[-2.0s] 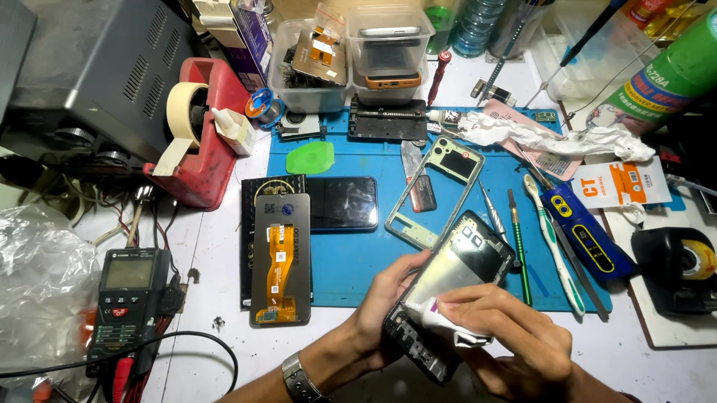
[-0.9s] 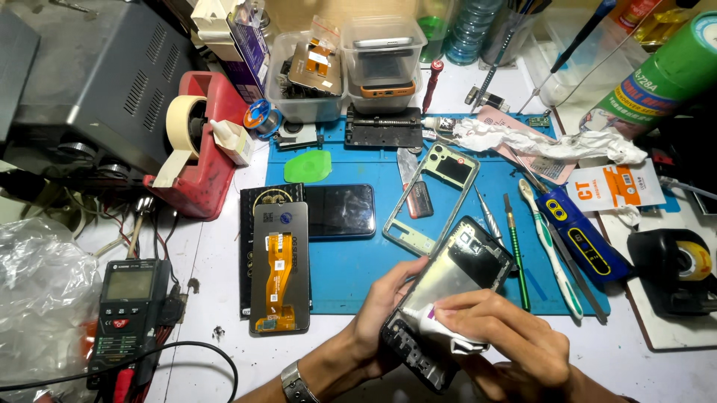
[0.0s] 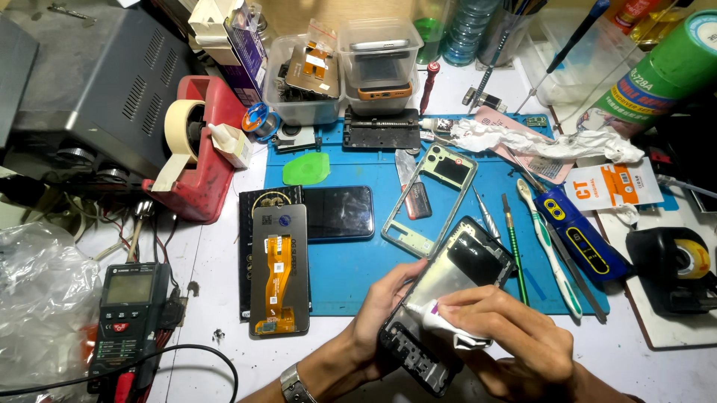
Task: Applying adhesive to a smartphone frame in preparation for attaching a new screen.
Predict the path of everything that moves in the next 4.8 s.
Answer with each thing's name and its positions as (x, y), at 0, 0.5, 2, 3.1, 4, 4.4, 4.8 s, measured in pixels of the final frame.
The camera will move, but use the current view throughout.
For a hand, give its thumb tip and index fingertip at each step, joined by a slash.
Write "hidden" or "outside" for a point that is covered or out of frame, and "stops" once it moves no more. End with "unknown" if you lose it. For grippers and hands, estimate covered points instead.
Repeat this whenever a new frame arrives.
white adhesive tube: (447, 324) (451, 317) (459, 311) (466, 305) (470, 301) (472, 300) (477, 294)
left hand: (426, 259)/(462, 291) (420, 260)/(456, 286) (424, 263)/(457, 288) (420, 270)/(455, 274) (428, 263)/(469, 296) (430, 287)/(446, 277) (424, 290)/(438, 270)
right hand: (450, 338)/(445, 315) (457, 328)/(450, 309) (465, 319)/(460, 302) (469, 316)/(468, 298) (475, 314)/(473, 295) (474, 315)/(474, 297) (481, 308)/(481, 293)

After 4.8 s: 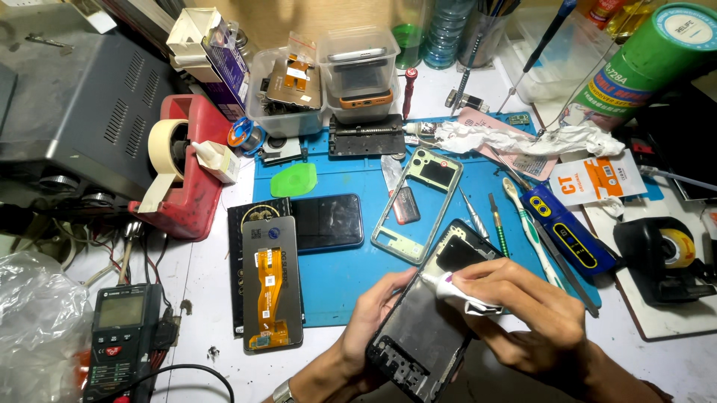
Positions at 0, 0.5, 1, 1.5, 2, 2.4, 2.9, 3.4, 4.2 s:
white adhesive tube: (459, 294) (461, 298) (457, 307) (459, 304) (463, 297) (464, 298) (467, 294) (472, 285) (474, 284)
left hand: (411, 293)/(427, 272) (412, 272)/(451, 278) (411, 284)/(436, 270) (412, 281)/(438, 272) (418, 300)/(431, 268) (418, 300)/(432, 271) (419, 302)/(429, 271) (413, 271)/(461, 284) (412, 273)/(452, 263)
right hand: (463, 308)/(462, 293) (481, 304)/(462, 291) (471, 311)/(456, 298) (471, 315)/(459, 298) (475, 307)/(465, 292) (473, 308)/(467, 294) (476, 302)/(469, 290) (477, 295)/(474, 281) (479, 294)/(475, 281)

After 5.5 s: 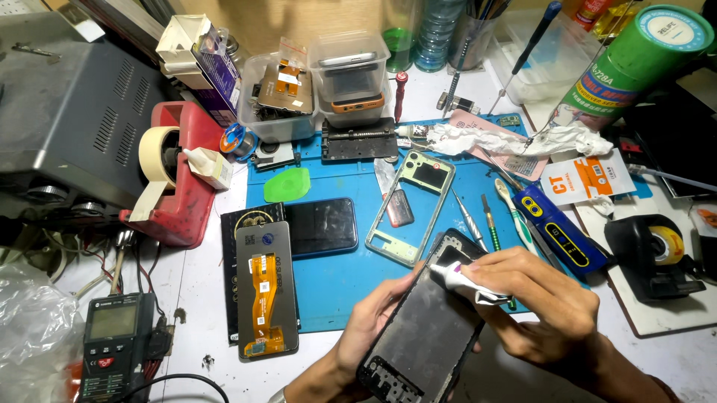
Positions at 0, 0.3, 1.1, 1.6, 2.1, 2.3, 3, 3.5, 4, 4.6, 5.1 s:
white adhesive tube: (468, 283) (471, 281) (467, 292) (459, 300) (458, 300) (458, 304) (461, 297) (463, 293) (466, 290) (469, 289) (473, 285)
left hand: (408, 273)/(457, 271) (412, 272)/(469, 286) (410, 274)/(447, 272) (412, 278)/(442, 275) (413, 278)/(447, 271) (411, 279)/(444, 272) (414, 276)/(447, 272) (419, 278)/(460, 276) (417, 279)/(469, 287) (417, 279)/(461, 271) (416, 280)/(450, 274)
right hand: (470, 293)/(469, 280) (474, 285)/(471, 276) (487, 297)/(468, 281) (472, 314)/(460, 290) (477, 302)/(461, 294) (477, 305)/(462, 296) (475, 304)/(464, 291) (476, 303)/(466, 288) (480, 298)/(469, 284) (479, 300)/(470, 284) (483, 297)/(474, 281)

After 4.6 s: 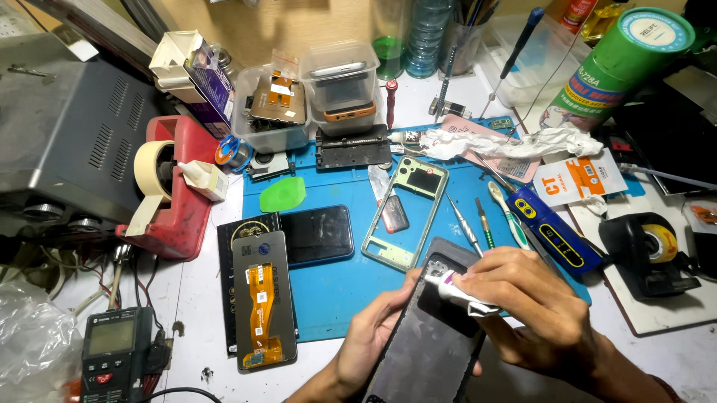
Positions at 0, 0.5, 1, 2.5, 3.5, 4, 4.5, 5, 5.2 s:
white adhesive tube: (462, 293) (465, 289) (467, 286) (473, 280) (476, 277) stops
left hand: (412, 284)/(455, 275) (410, 286)/(444, 279) (409, 285)/(447, 276) (410, 286)/(447, 280) (415, 289)/(464, 293) (416, 289)/(456, 281) (414, 288)/(448, 284) stops
right hand: (471, 304)/(462, 288) (476, 301)/(466, 285) (473, 298)/(468, 283) (477, 288)/(474, 275) (478, 284)/(476, 269) stops

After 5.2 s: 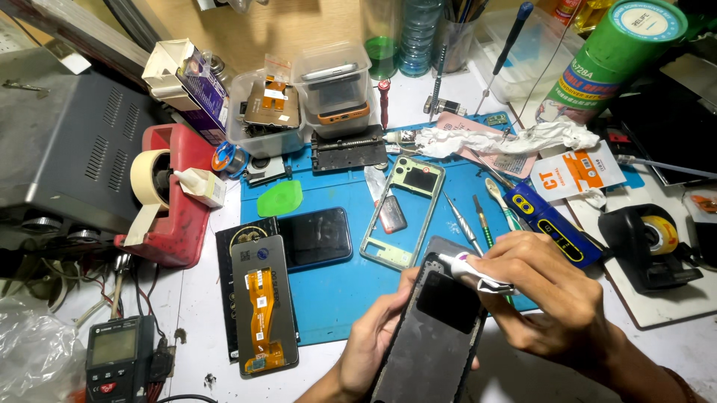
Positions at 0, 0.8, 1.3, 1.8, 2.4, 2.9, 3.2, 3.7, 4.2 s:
black smartphone frame: (429, 339) (430, 340) (428, 339) (426, 333) (432, 299) (454, 318) stops
white adhesive tube: (473, 273) (477, 274) (481, 276) (510, 247) (450, 273) (453, 287) (446, 297) (425, 320) (423, 321)
left hand: (411, 286)/(442, 283) (411, 288)/(444, 278) (411, 287)/(444, 280) (400, 276)/(455, 280) (372, 268)/(435, 254) (387, 263)/(435, 239) (387, 262)/(438, 242) (391, 266)/(443, 246) (392, 267)/(445, 247)
right hand: (477, 278)/(472, 263) (476, 279)/(473, 265) (478, 278)/(476, 267) (507, 256)/(508, 260) (453, 270)/(437, 274) (454, 292)/(439, 293) (442, 316)/(435, 291) (431, 337)/(424, 317) (432, 334)/(419, 319)

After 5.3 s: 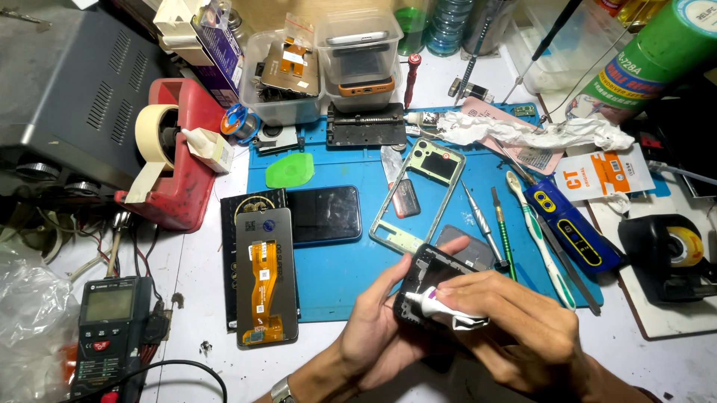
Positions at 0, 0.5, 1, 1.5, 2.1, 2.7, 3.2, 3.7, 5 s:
black smartphone frame: (475, 319) (477, 319) (478, 321) (478, 321) (478, 321) (478, 322) (478, 323) (479, 323) (497, 352)
white adhesive tube: (446, 309) (447, 309) (450, 305) (453, 302) (459, 295) (463, 289) (466, 286) (467, 288) (507, 242)
left hand: (412, 253)/(469, 238) (415, 255)/(470, 239) (415, 254)/(472, 239) (416, 254)/(473, 240) (418, 255)/(475, 241) (419, 254)/(476, 242) (419, 254)/(478, 242) (420, 255)/(479, 243) (438, 273)/(497, 291)
right hand: (452, 322)/(444, 305) (455, 320)/(446, 305) (455, 317)/(449, 301) (458, 315)/(453, 299) (468, 304)/(460, 294) (467, 299)/(462, 288) (469, 293)/(465, 285) (467, 295)/(465, 289) (490, 256)/(500, 237)

